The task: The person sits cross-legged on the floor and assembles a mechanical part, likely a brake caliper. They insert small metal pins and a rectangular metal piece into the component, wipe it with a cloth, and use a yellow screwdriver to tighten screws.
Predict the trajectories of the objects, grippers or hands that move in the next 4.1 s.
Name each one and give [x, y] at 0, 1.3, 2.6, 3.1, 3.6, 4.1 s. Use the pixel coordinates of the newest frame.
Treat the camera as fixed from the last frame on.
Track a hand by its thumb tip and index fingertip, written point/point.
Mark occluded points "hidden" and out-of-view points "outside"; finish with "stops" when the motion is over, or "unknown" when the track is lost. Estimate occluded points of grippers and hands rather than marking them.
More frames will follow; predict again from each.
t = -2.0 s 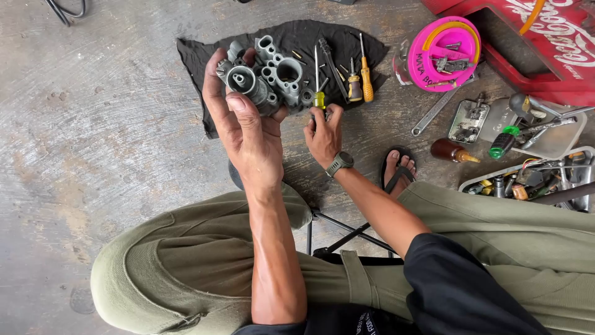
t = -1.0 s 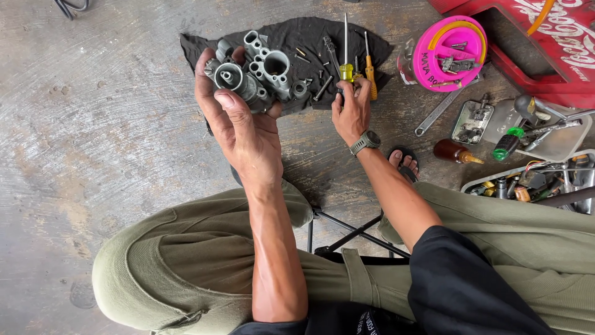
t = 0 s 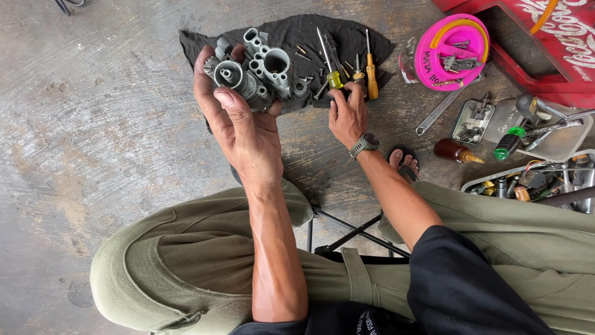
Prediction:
grey metal carburetor body: [249, 70] [246, 71] [232, 75] [239, 74] [234, 73] [231, 71]
left hand: [222, 95]/[206, 56] [220, 94]/[203, 55] [200, 97]/[185, 60] [199, 101]/[196, 57] [207, 100]/[190, 56] [195, 102]/[184, 55]
right hand: [334, 104]/[332, 94] [334, 101]/[331, 90] [341, 93]/[343, 82] [350, 86]/[350, 77] [357, 88]/[357, 78] [383, 88]/[380, 77]

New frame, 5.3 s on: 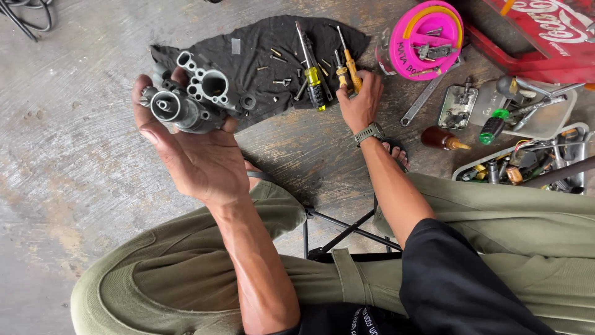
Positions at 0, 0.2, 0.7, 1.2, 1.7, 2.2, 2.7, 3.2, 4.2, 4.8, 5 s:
grey metal carburetor body: [189, 96] [194, 96] [258, 78] [318, 57] [319, 58] [339, 69] [336, 89] [322, 108] [323, 112] [310, 107] [300, 106]
small metal pin: hidden hidden hidden hidden hidden [433, 32] [368, 127] [347, 150] [349, 142] [336, 137] hidden
left hand: [147, 132]/[139, 84] [152, 131]/[144, 83] [220, 104]/[215, 60] [286, 72]/[277, 40] [282, 75]/[276, 42] [315, 89]/[301, 44] [320, 125]/[303, 53] [323, 137]/[299, 65] [326, 137]/[306, 66] [315, 134]/[292, 63] [305, 132]/[279, 63]
right hand: [345, 89]/[358, 77] [345, 90]/[356, 79] [468, 37]/[464, 28] [443, 30]/[451, 33] [441, 29]/[443, 36] [445, 31]/[448, 34] [378, 126]/[392, 120] [355, 153]/[360, 142] [356, 145]/[353, 126] [334, 148]/[345, 126] [317, 164]/[333, 119]

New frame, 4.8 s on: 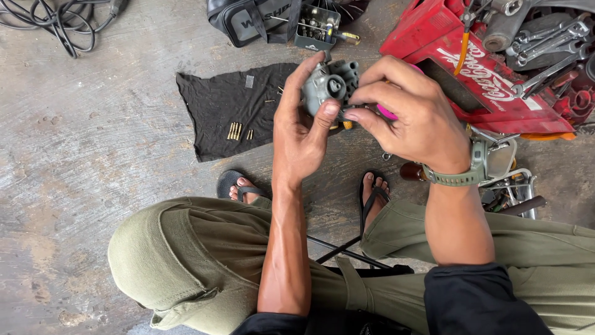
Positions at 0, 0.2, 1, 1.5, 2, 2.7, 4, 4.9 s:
grey metal carburetor body: [330, 87] [322, 87] [315, 85] [246, 76] [270, 87] [313, 92] [496, 149] [406, 125]
small metal pin: [348, 108] hidden hidden hidden hidden [459, 66] [501, 112] hidden
left hand: [334, 103]/[319, 59] [326, 103]/[309, 59] [318, 101]/[301, 58] [220, 91]/[208, 51] [228, 85]/[241, 58] [274, 83]/[303, 69] [483, 125]/[490, 114] [413, 130]/[397, 97]
right hand: [347, 113]/[354, 102] [334, 124]/[346, 96] [332, 108]/[335, 98] [424, 40]/[422, 34] [519, 30]/[520, 30] [449, 65]/[443, 61] [524, 132]/[534, 118] [512, 94]/[501, 88]

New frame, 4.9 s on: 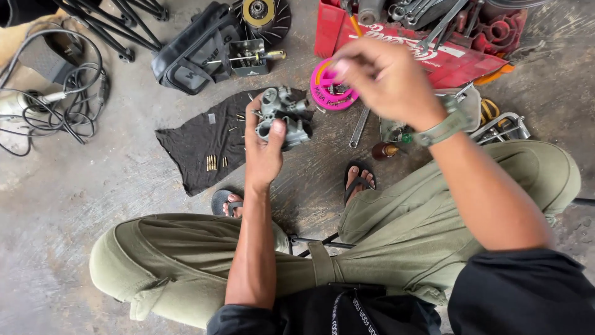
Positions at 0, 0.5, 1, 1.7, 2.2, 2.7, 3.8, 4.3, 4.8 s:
grey metal carburetor body: [282, 118] [268, 110] [263, 106] [264, 108] [264, 110] [268, 116] [231, 104] [234, 105] [239, 107]
rectangular metal slide piece: [340, 89] [340, 89] [340, 90] [349, 83] [310, 84] [313, 98] [327, 81] [342, 70] [385, 39]
left hand: [279, 122]/[272, 98] [257, 118]/[257, 101] [250, 115]/[258, 94] [252, 114]/[258, 95] [243, 116]/[257, 94] [236, 124]/[253, 100] [241, 105]/[224, 113] [230, 85]/[208, 95] outside
right hand: [336, 67]/[333, 64] [354, 82]/[350, 73] [340, 100]/[337, 81] [358, 85]/[357, 76] [321, 95]/[316, 71] [326, 109]/[323, 84] [339, 91]/[338, 70] [351, 82]/[352, 59] [390, 53]/[399, 28]

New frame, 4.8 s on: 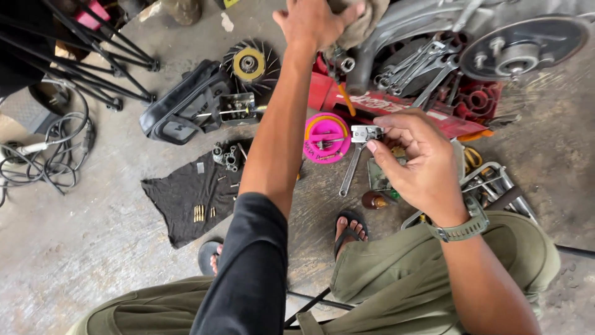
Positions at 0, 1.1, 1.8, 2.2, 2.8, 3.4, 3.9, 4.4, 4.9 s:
rectangular metal slide piece: [366, 133] [320, 194] [313, 233] [309, 258] [303, 263] [302, 263] [292, 240] [304, 246] [316, 253]
beige wiping rag: [361, 19] [267, 212] [290, 246] [283, 236] [283, 232] [277, 231] [315, 260] [314, 263] [307, 258]
left hand: [365, 13]/outside [233, 227]/[228, 211] [289, 247]/[295, 248] [276, 228]/[287, 222] [274, 245]/[281, 231] [263, 236]/[270, 224] [290, 231]/[299, 217] [301, 233]/[308, 206] [300, 249]/[303, 204]
right hand: [372, 142]/[379, 122] [328, 204]/[329, 180] [317, 258]/[305, 249] [329, 255]/[317, 242] [314, 263]/[312, 261] [320, 262]/[319, 259] [314, 262]/[314, 222] [297, 281]/[297, 257] [350, 266]/[315, 247]

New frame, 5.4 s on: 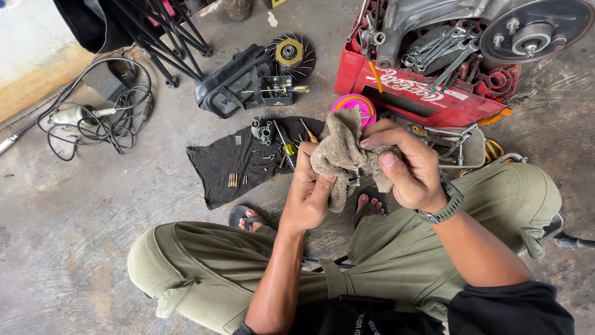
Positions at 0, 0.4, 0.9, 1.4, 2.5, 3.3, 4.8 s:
grey metal carburetor body: [262, 130] [262, 130] [262, 130] [262, 130] [262, 130] [262, 130] [299, 127]
rectangular metal slide piece: [353, 177] [349, 156] [335, 153] [348, 150] [361, 100] hidden [356, 117]
beige wiping rag: [342, 154] [328, 147] [317, 150] [337, 148] [355, 139] hidden [387, 159]
left hand: [328, 168]/[332, 161] [331, 160]/[321, 151] [311, 147]/[307, 139] [331, 147]/[334, 136] [349, 146]/[356, 133] [252, 110]/[241, 112] [309, 147]/[281, 108]
right hand: [389, 156]/[366, 145] [355, 165]/[355, 153] [344, 156]/[339, 141] [345, 157]/[343, 142] [361, 112]/[370, 93] unknown

